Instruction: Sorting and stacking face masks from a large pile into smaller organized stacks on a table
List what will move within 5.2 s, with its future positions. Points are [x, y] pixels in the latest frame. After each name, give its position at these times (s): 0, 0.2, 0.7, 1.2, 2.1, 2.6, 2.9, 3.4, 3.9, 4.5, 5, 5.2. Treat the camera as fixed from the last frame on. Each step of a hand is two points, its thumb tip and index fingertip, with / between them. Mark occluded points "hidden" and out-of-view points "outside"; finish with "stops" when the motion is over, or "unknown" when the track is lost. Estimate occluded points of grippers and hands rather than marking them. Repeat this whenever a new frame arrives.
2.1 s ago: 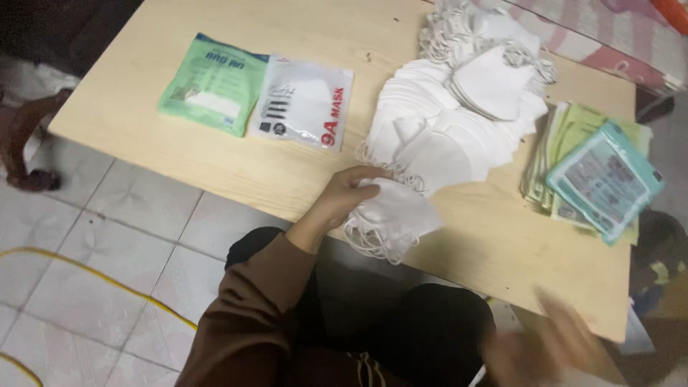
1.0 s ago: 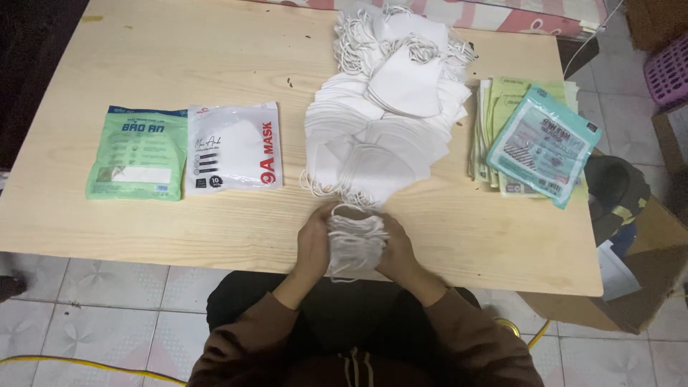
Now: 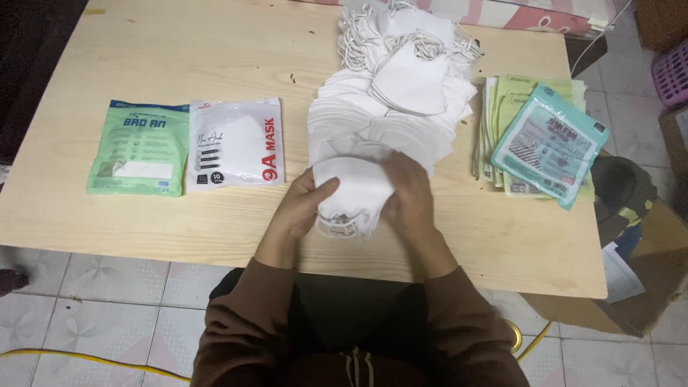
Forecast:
stack of white face masks: [351, 195] [356, 206] [359, 197] [340, 226] [343, 226] stops
left hand: [340, 179]/[339, 169] [345, 199]/[347, 186] [322, 175]/[340, 162] [313, 177]/[330, 180] [320, 176]/[334, 181] [321, 175]/[337, 180] [320, 171]/[336, 177] [319, 174]/[336, 179] [320, 176]/[334, 181] stops
right hand: [378, 181]/[378, 163] [385, 194]/[394, 165] [372, 202]/[382, 190] [353, 231]/[354, 212] [347, 234]/[348, 216] [351, 231]/[352, 207] [358, 222]/[357, 197] [352, 229]/[349, 210] [351, 231]/[351, 209] [352, 229]/[354, 205] [347, 231]/[349, 206] [357, 224]/[355, 200]

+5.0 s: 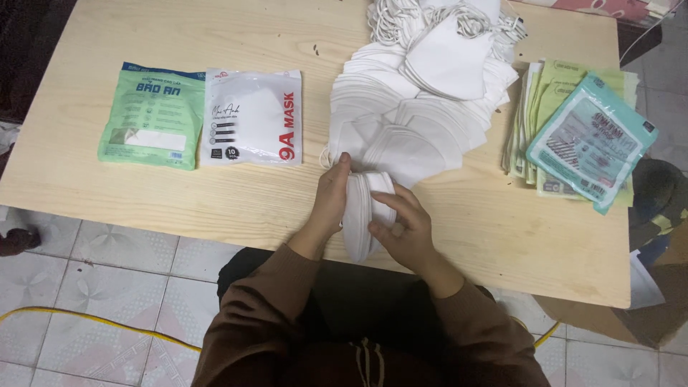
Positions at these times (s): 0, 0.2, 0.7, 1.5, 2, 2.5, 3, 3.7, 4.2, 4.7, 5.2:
stack of white face masks: [365, 214] [366, 214] [366, 214] [367, 213] [367, 212] [383, 194] [383, 195] [304, 171] [289, 170] [202, 198] [379, 251]
teal mask pouch: [591, 141] [591, 141] [591, 141] [591, 141] [591, 141] [591, 141] [591, 141] [591, 141] [595, 134] [332, 224] [323, 220]
left hand: [343, 162]/[357, 170] [344, 160]/[358, 168] [346, 158]/[357, 169] [345, 155]/[359, 169] [345, 153]/[356, 174] [371, 176]/[327, 131] [367, 211]/[372, 189] [314, 199]/[311, 173] [304, 199]/[304, 176] [226, 227]/[219, 198] [363, 271]/[371, 242]
right hand: [369, 220]/[374, 194] [381, 214]/[381, 188] [375, 217]/[375, 192] [385, 210]/[385, 184] [382, 213]/[384, 185] [405, 195]/[413, 169] [405, 210]/[406, 177] [529, 166]/[540, 154] [559, 154]/[562, 147] [330, 167]/[342, 138] [390, 267]/[375, 232]

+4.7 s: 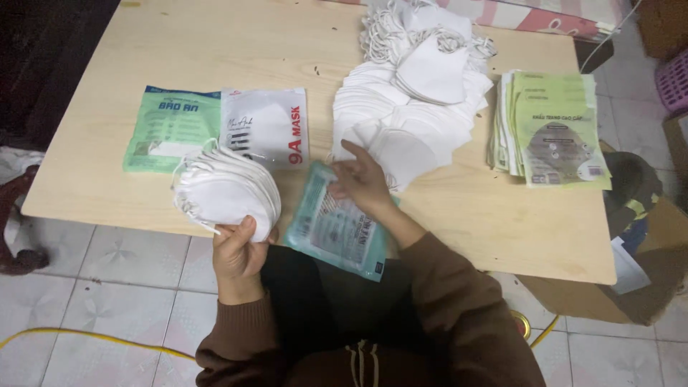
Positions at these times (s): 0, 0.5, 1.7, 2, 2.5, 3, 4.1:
stack of white face masks: [229, 193] [384, 240] [389, 220] [383, 223] [373, 222] [340, 230] [379, 254]
teal mask pouch: [339, 221] [332, 216] [321, 220] [314, 215] [318, 215] [343, 227] [379, 242]
left hand: [250, 219]/[243, 194] [370, 259]/[376, 234] [356, 221]/[353, 209] [341, 214]/[343, 202] [354, 218]/[352, 199] [395, 263]/[405, 241] [358, 232]/[359, 227]
right hand: [336, 168]/[345, 144] [394, 254]/[378, 225] [389, 230]/[386, 206] [385, 233]/[381, 213] [364, 233]/[364, 217] [351, 238]/[352, 217] [400, 222]/[404, 218]

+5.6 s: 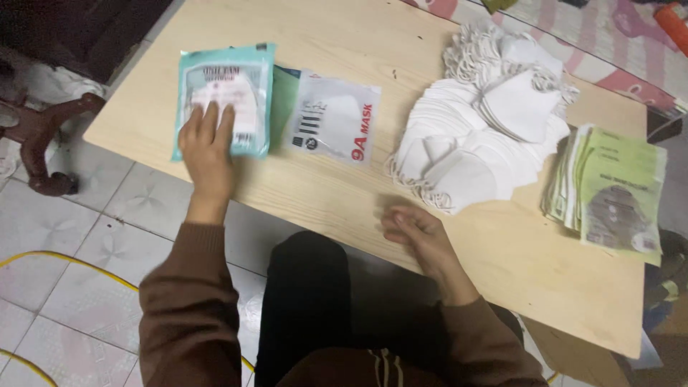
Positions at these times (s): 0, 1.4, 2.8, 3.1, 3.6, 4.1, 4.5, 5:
stack of white face masks: [222, 108] [299, 94] stops
teal mask pouch: [224, 103] [296, 94] stops
small stack of white face masks: hidden [461, 187] [438, 204] [447, 204] [446, 214] [448, 219] [451, 219] [445, 216]
white folded face mask: hidden hidden [489, 183] [512, 198] [455, 227] [454, 224] hidden hidden
left hand: [228, 129]/[232, 109] [435, 181]/[444, 169] [420, 181]/[426, 181] [425, 178]/[434, 182] [430, 186]/[440, 191] [440, 189]/[449, 195] [439, 190]/[448, 190] [433, 188]/[440, 190]
right hand: [397, 215]/[392, 208] [477, 192]/[497, 180] [489, 188]/[502, 193] [530, 200]/[539, 199] [464, 213]/[468, 208] [458, 209]/[462, 205] [487, 189]/[513, 177] [490, 190]/[501, 185]

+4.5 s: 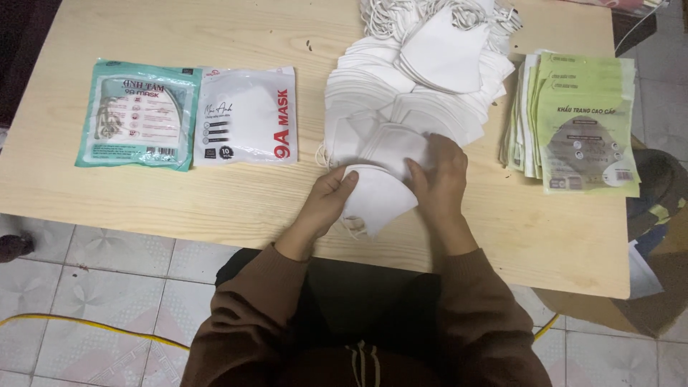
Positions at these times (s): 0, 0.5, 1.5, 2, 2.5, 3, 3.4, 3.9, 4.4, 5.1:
small stack of white face masks: [376, 199] [373, 196] [372, 197] [373, 198] [373, 197] [368, 197] [370, 197] [347, 186] [368, 197] [354, 186]
white folded face mask: [396, 151] [391, 153] [378, 197] hidden hidden hidden hidden hidden hidden hidden
white folded face mask: hidden hidden hidden [396, 151] [404, 153] [436, 164] [386, 192] [417, 206] [384, 197] [403, 188]
left hand: [355, 171]/[367, 168] [352, 169]/[362, 168] [347, 166]/[362, 161] [351, 171]/[363, 165] [351, 171]/[362, 165] [349, 171]/[359, 166] [348, 166]/[362, 162] [318, 159]/[331, 152] [343, 167]/[358, 160] [331, 159]/[342, 150]
right hand: [404, 158]/[428, 137] [411, 156]/[420, 147] [390, 177]/[395, 173] [404, 159]/[425, 141] [425, 151]/[436, 151] [470, 155]/[480, 149] [409, 176]/[409, 166] [431, 177]/[436, 168] [398, 183]/[400, 174] [430, 168]/[434, 164]

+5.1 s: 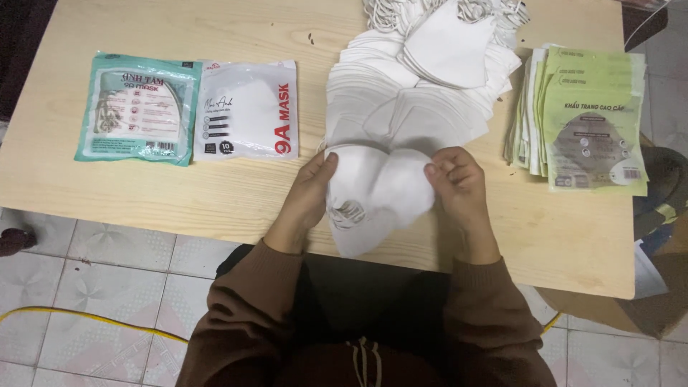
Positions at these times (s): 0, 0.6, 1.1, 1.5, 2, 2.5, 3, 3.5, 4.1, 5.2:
small stack of white face masks: [356, 183] [332, 158] [284, 143] [350, 182] [372, 203] [373, 190] [364, 183] [374, 201] [376, 194] [363, 193]
white folded face mask: [363, 235] [363, 235] [359, 225] [366, 240] [372, 209] hidden hidden hidden hidden hidden
white folded face mask: hidden hidden hidden hidden hidden [424, 132] [437, 152] [380, 200] hidden hidden
white folded face mask: hidden hidden hidden hidden hidden hidden hidden hidden [424, 138] [408, 188]
left hand: [333, 155]/[344, 146] [302, 140]/[300, 130] [257, 135]/[260, 119] [334, 163]/[345, 152] [363, 172]/[375, 162] [356, 171]/[341, 134] [355, 172]/[364, 161] [365, 174]/[371, 168] [355, 169]/[360, 162] [353, 165]/[360, 162]
right hand: [433, 165]/[438, 161] [372, 193]/[401, 151] [360, 267]/[348, 254] [386, 197]/[382, 192] [375, 171]/[375, 167] [426, 144]/[453, 120] [450, 146]/[456, 142] [379, 187]/[384, 176] [436, 150]/[459, 124] [408, 172]/[417, 162]

